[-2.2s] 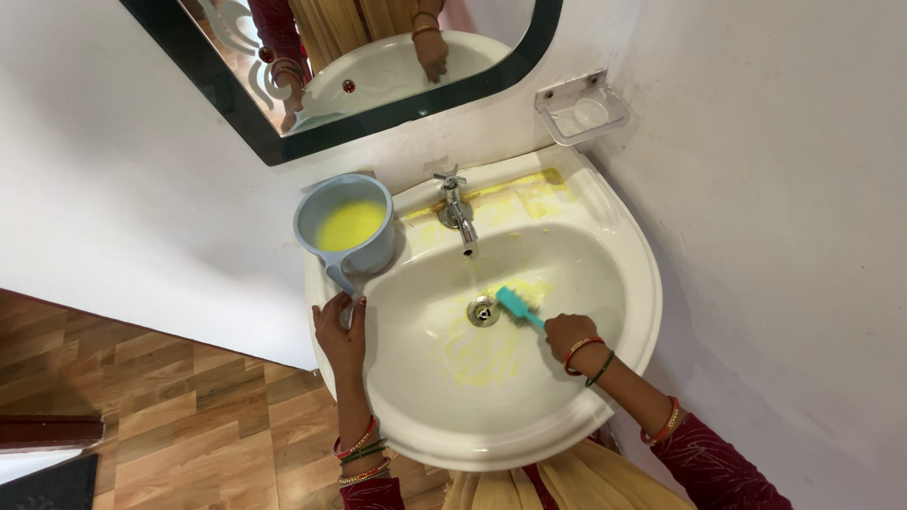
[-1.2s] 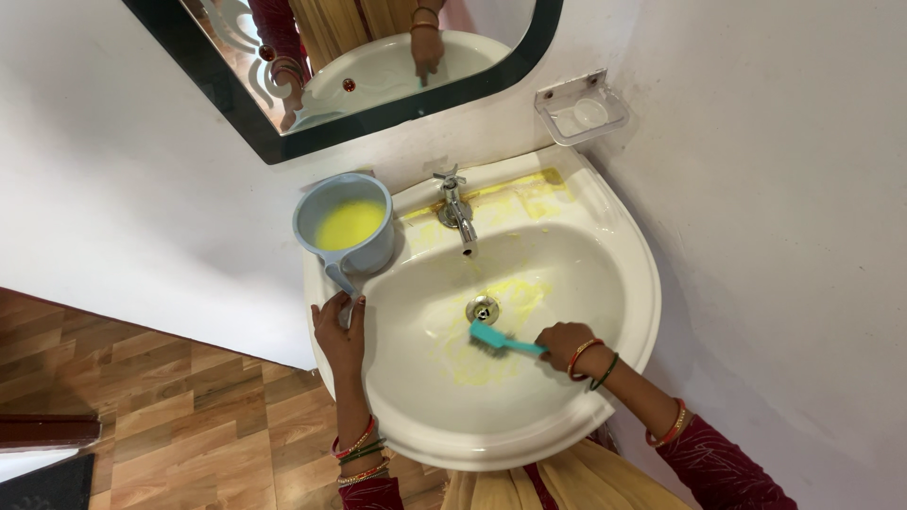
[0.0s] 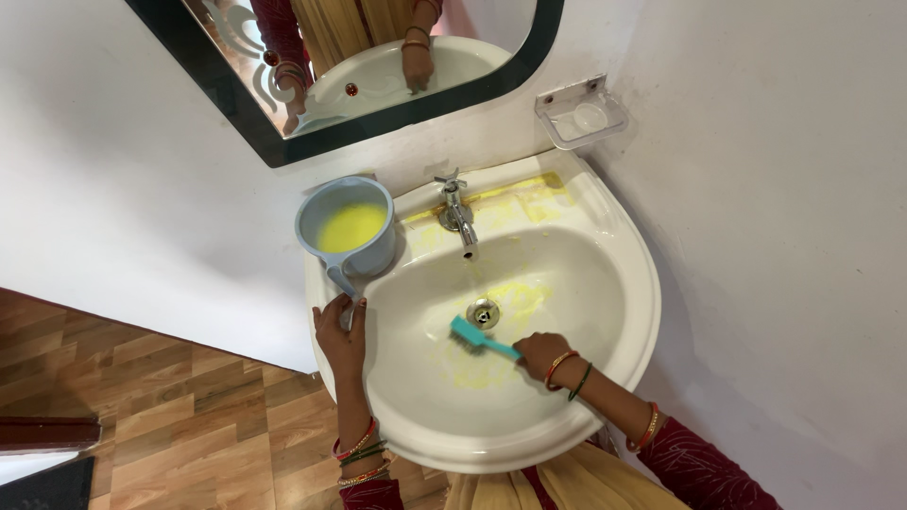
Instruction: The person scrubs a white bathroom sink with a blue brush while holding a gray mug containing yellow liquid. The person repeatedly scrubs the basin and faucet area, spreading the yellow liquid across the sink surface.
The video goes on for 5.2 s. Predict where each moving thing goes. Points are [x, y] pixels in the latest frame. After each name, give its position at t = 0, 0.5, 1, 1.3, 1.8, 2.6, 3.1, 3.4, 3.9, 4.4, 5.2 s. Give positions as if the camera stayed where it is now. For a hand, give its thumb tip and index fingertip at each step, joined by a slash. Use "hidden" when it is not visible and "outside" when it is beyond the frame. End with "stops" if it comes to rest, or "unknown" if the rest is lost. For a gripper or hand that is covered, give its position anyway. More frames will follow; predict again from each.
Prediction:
teal scrub brush: [486, 340] [479, 340] [490, 337] [481, 342] [472, 348] [489, 357] [489, 357] [539, 307] [538, 320] [526, 334] [540, 308]
right hand: [519, 364]/[526, 363] [508, 368]/[515, 362] [517, 360]/[523, 357] [512, 363]/[516, 358] [505, 373]/[508, 364] [524, 375]/[525, 371] [526, 381]/[531, 372] [573, 342]/[578, 338] [573, 347]/[581, 345] [558, 359]/[569, 357] [573, 343]/[577, 339]

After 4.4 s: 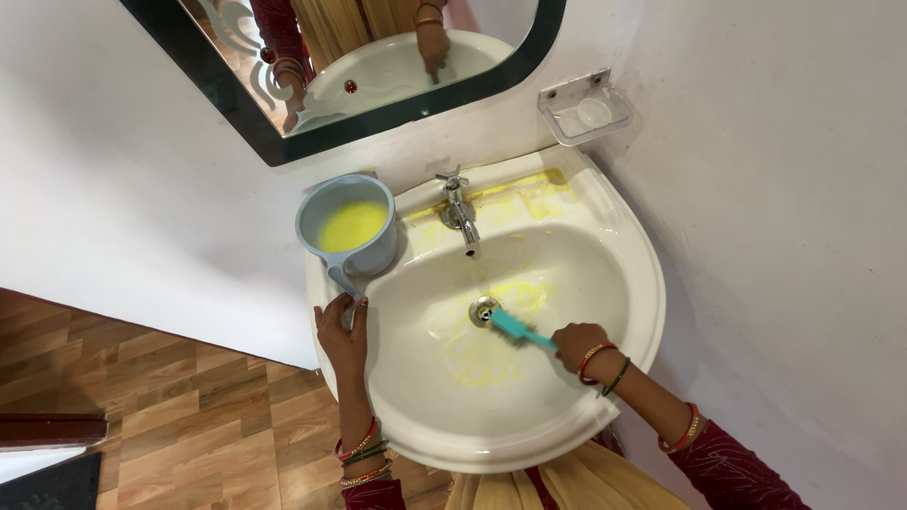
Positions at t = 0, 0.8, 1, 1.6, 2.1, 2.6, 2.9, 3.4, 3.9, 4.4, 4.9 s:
teal scrub brush: [527, 333] [541, 307] [515, 333] [520, 332] [534, 300] [488, 332] [493, 321] [504, 308] [508, 307] [479, 343] [471, 353]
right hand: [560, 358]/[570, 356] [575, 342]/[578, 338] [544, 365]/[555, 361] [549, 363]/[561, 362] [570, 344]/[571, 334] [520, 356]/[525, 352] [523, 351]/[527, 344] [528, 338]/[530, 320] [535, 337]/[530, 318] [518, 362]/[506, 345] [515, 371]/[502, 353]

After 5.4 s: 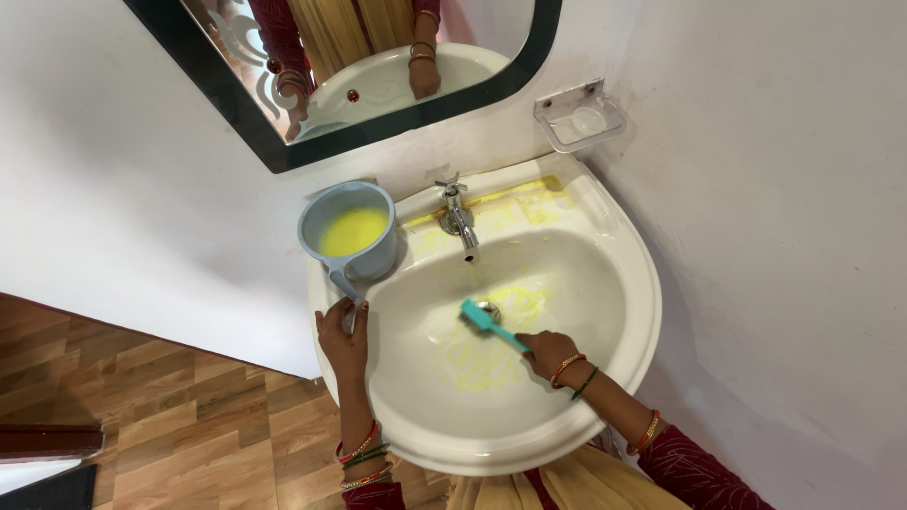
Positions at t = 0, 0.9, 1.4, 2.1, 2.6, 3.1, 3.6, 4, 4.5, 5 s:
teal scrub brush: [495, 327] [480, 336] [502, 317] [497, 324] [499, 320] [488, 333] [476, 345] [490, 332] [514, 308] [503, 331]
right hand: [525, 355]/[517, 337] [517, 362]/[508, 343] [528, 351]/[523, 332] [523, 355]/[519, 339] [525, 348]/[523, 334] [518, 357]/[513, 340] [513, 365]/[505, 347] [520, 358]/[514, 342] [538, 340]/[534, 325] [535, 351]/[531, 342]

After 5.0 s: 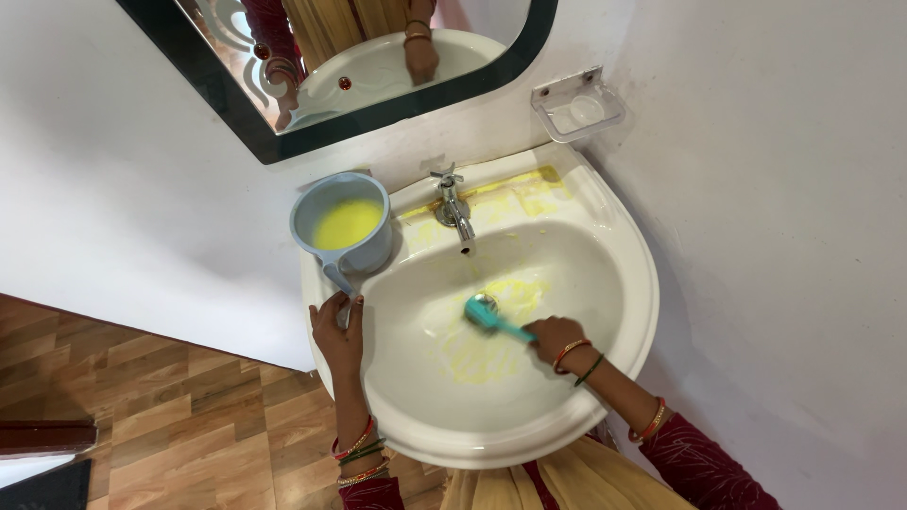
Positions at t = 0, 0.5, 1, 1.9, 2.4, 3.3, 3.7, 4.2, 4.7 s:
teal scrub brush: [500, 324] [501, 342] [498, 359] [508, 310] [495, 309] [458, 346] [478, 327] [497, 307] [499, 306]
right hand: [532, 344]/[528, 335] [538, 360]/[530, 351] [539, 374]/[529, 360] [535, 345]/[532, 333] [526, 344]/[520, 327] [495, 368]/[485, 348] [509, 359]/[503, 337] [520, 347]/[520, 325] [526, 339]/[523, 317]

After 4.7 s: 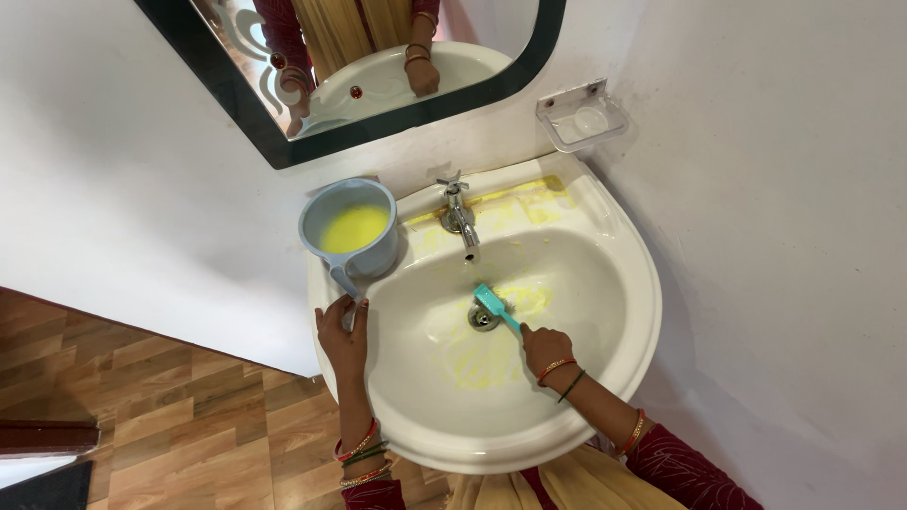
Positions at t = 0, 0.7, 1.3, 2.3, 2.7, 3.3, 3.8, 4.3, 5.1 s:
teal scrub brush: [502, 312] [499, 314] [504, 310] [475, 348] [464, 358] [470, 355] [511, 331] [538, 324] [540, 245]
right hand: [528, 346]/[525, 323] [522, 351]/[520, 329] [531, 346]/[526, 323] [510, 369]/[498, 351] [502, 380]/[489, 360] [508, 377]/[495, 357] [542, 361]/[536, 346] [561, 355]/[564, 343] [580, 268]/[581, 251]

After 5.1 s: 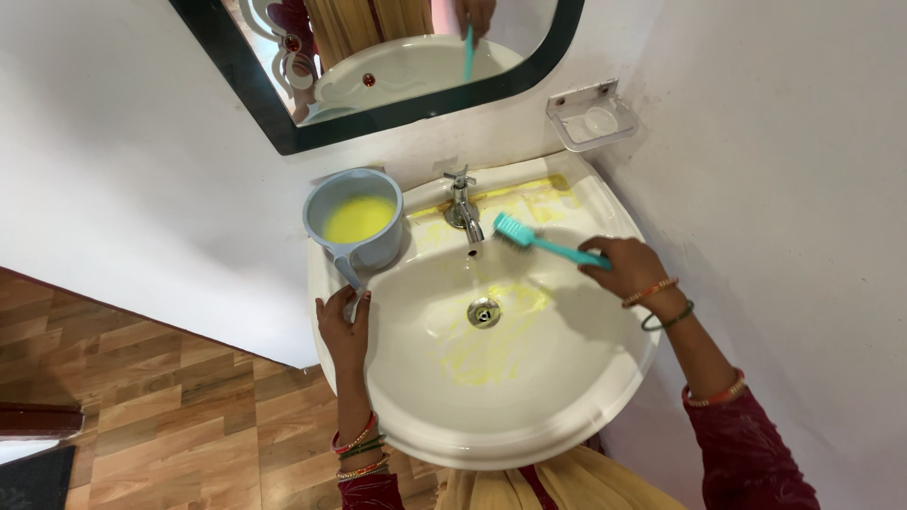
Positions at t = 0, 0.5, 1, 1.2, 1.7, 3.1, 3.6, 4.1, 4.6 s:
teal scrub brush: [544, 245] [515, 202] [502, 209] [540, 195] [513, 204] [540, 212] [504, 213] [546, 196] [518, 202]
right hand: [582, 270]/[584, 253] [549, 224]/[552, 221] [533, 227]/[535, 222] [568, 210]/[576, 207] [548, 220]/[551, 219] [569, 249]/[571, 236] [530, 245]/[535, 236] [564, 223]/[572, 223] [541, 226]/[546, 226]

